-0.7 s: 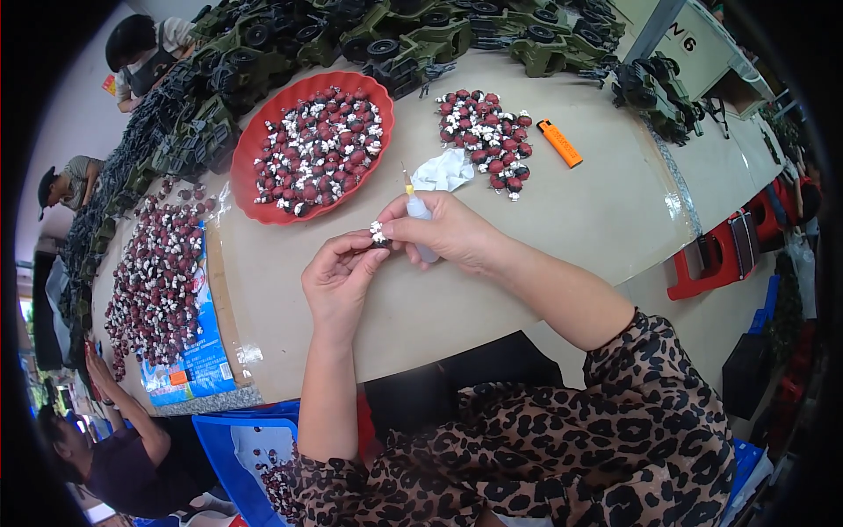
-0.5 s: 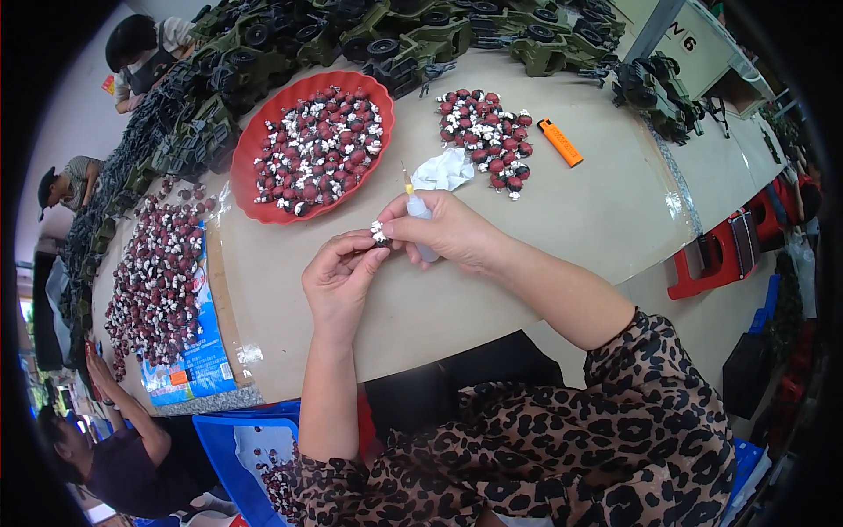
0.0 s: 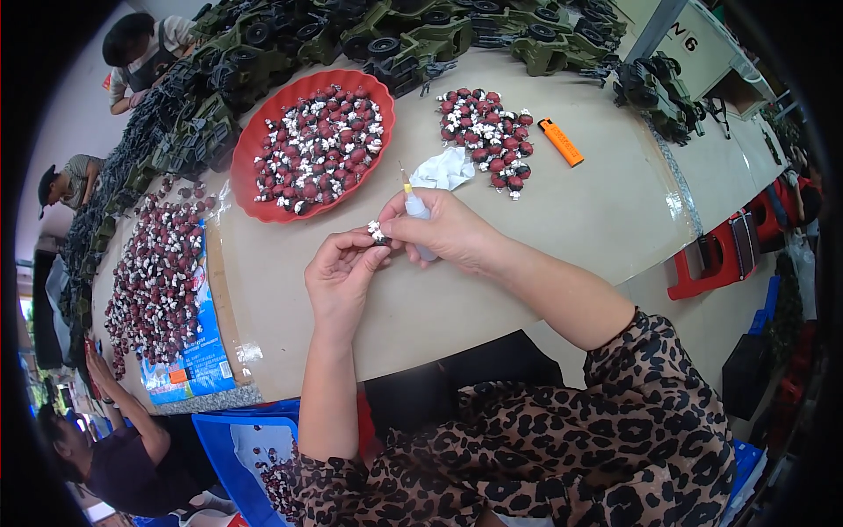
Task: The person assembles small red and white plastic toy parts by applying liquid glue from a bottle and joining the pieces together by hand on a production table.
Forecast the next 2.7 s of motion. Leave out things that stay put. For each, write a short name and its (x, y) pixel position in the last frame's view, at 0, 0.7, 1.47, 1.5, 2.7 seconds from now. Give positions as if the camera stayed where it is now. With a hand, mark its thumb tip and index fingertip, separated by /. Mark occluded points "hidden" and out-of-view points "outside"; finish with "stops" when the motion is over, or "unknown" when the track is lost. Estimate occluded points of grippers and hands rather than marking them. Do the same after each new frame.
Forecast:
small translucent glue bottle with yellow nozzle: (420, 223) (420, 215) (421, 184) (420, 183) (415, 198)
small dark red and white toy part: (378, 235) (369, 232) (351, 224) stops
left hand: (383, 253)/(375, 240) (373, 248)/(363, 238) (359, 238)/(349, 229) (358, 239)/(349, 229) (359, 242)/(348, 235)
right hand: (387, 229)/(385, 228) (402, 213)/(402, 206) (410, 196)/(414, 180) (410, 194)/(414, 177) (401, 203)/(413, 193)

